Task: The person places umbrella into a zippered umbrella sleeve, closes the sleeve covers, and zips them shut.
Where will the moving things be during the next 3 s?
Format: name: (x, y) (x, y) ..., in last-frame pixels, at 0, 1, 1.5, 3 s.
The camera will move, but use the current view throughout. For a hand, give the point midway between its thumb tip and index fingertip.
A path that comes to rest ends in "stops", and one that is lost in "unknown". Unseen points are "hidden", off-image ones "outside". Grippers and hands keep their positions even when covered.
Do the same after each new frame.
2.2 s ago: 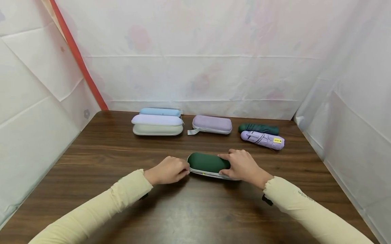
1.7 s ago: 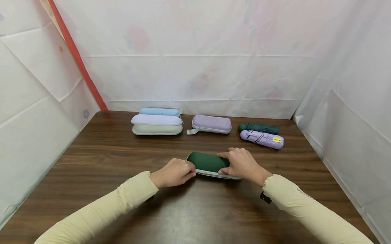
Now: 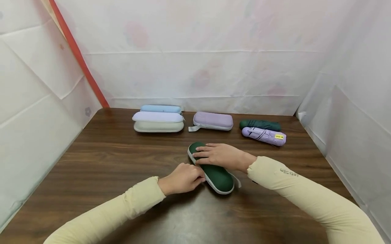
dark green zippered umbrella case: (211, 170) (211, 168) (207, 165) (210, 159)
left hand: (199, 181) (185, 181) (178, 175) (185, 171)
right hand: (199, 162) (212, 161) (211, 160) (216, 159)

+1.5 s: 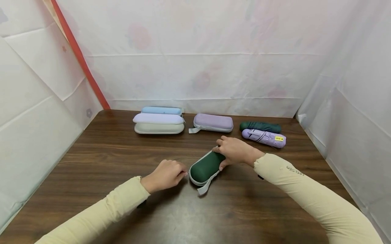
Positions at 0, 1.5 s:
left hand: (178, 177) (185, 173)

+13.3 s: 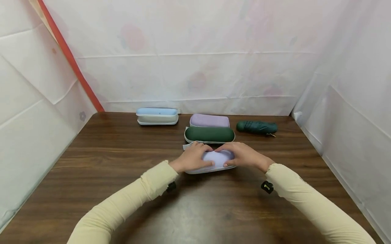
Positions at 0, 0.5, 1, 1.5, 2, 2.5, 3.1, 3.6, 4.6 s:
light lavender zippered umbrella case: (211, 161) (210, 163) (210, 163) (210, 163) (209, 162) (209, 162) (210, 164) (210, 167) (214, 172)
left hand: (208, 157) (194, 154) (189, 154) (186, 154) (179, 153) (174, 161) (177, 165) (186, 169) (185, 169)
right hand: (215, 159) (214, 160) (215, 160) (215, 160) (215, 161) (214, 162) (213, 166) (212, 171) (201, 165)

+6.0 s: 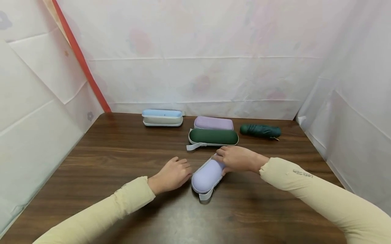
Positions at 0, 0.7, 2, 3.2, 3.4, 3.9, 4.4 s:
light lavender zippered umbrella case: (210, 174) (212, 170) (214, 170) (214, 160) (213, 155) (213, 151) (213, 151)
left hand: (184, 175) (180, 178) (179, 176) (186, 160) (185, 155) (186, 151) (178, 148)
right hand: (212, 167) (215, 167) (224, 169) (229, 160) (228, 155) (226, 151) (232, 150)

